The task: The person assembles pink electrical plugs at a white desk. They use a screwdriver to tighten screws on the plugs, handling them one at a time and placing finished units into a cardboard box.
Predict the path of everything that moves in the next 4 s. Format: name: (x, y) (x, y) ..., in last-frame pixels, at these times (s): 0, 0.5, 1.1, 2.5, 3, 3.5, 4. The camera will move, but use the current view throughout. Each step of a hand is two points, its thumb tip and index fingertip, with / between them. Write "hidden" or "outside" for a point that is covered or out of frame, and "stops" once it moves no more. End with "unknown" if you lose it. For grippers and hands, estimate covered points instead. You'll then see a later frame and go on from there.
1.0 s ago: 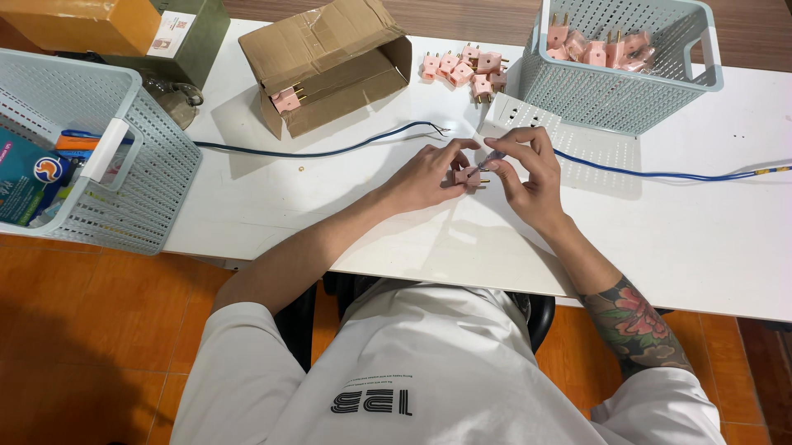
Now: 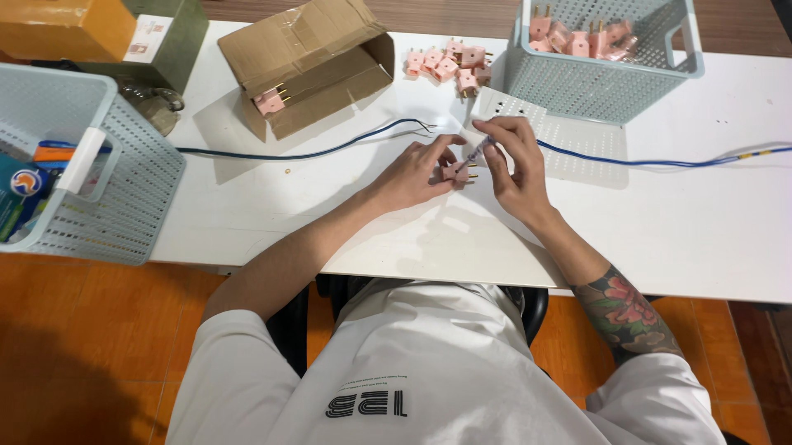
pink electrical plug: (458, 173) (456, 173) (447, 155) (447, 169) stops
small screwdriver: (478, 151) (478, 152) (518, 122) (478, 173) (481, 169) (490, 164) hidden
pink plug cover: hidden hidden hidden hidden hidden (457, 155) (471, 147)
left hand: (457, 183)/(465, 141) (456, 182)/(464, 147) (441, 145)/(449, 146) (456, 190)/(449, 161) (444, 186)/(442, 164) (461, 159)/(459, 152) (453, 193)/(456, 161)
right hand: (492, 143)/(478, 121) (479, 150)/(472, 125) (518, 130)/(509, 104) (454, 182)/(461, 162) (453, 182)/(458, 164) (459, 168)/(462, 163) (476, 151)/(488, 144)

